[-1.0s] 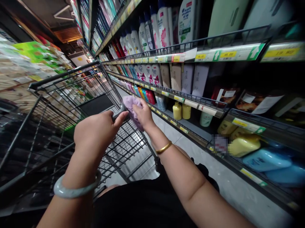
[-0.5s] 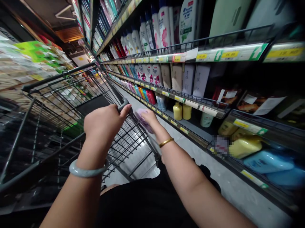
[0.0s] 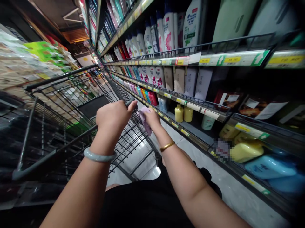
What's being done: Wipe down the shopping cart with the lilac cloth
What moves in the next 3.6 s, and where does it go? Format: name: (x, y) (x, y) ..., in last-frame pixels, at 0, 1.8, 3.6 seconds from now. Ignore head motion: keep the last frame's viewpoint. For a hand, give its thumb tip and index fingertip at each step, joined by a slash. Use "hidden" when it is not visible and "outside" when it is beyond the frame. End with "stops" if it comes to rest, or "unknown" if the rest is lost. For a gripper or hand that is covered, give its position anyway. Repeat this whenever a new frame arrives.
lilac cloth: hidden (137, 112) (130, 115)
black wire shopping cart: (91, 120) (88, 113) (91, 112)
left hand: (137, 102)/(124, 112) (109, 114)/(102, 127) (117, 111)/(113, 123)

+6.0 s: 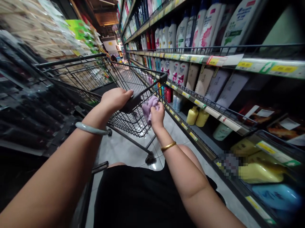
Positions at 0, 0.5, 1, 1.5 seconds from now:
lilac cloth: (150, 108) (143, 108) (137, 107) (129, 108)
right hand: (150, 107)/(151, 103) (145, 110)/(145, 105) (141, 109)/(140, 104) (137, 108)/(135, 103)

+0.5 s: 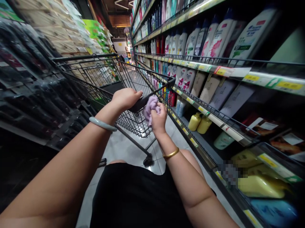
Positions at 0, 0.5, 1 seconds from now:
lilac cloth: (151, 108) (145, 107) (139, 107)
right hand: (152, 111)/(153, 106) (149, 110)/(148, 105) (146, 108)/(144, 103)

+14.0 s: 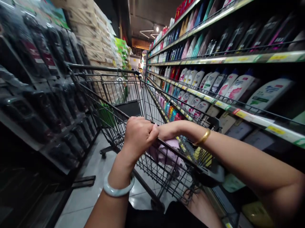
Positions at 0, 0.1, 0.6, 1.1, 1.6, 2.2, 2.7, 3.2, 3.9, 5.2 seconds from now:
lilac cloth: hidden (165, 147) (179, 141) (191, 145) (208, 133) (218, 126) (209, 131) (250, 145) (196, 140) (210, 153)
black wire shopping cart: (141, 127) (145, 124) (149, 129) (151, 133) (151, 124) (152, 126) (154, 122) (155, 126) (166, 135) (172, 135)
left hand: (156, 125)/(149, 139) (155, 125)/(149, 138) (159, 124)/(156, 137) (173, 129)/(168, 138) (196, 129)/(185, 135) (214, 131)/(201, 132) (154, 117)/(143, 120) (147, 117)/(134, 120) (170, 123)/(148, 127) (174, 123)/(154, 129)

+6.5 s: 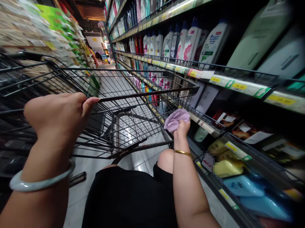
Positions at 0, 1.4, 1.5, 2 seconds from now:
lilac cloth: (175, 119) (130, 110) (118, 119) (124, 121)
black wire shopping cart: (110, 111) (93, 117) (91, 117) (89, 118)
left hand: (95, 98)/(82, 112) (101, 99)/(89, 111) stops
right hand: (177, 119)/(179, 114) (131, 123)/(124, 114) (126, 126)/(115, 118) (124, 128)/(122, 115)

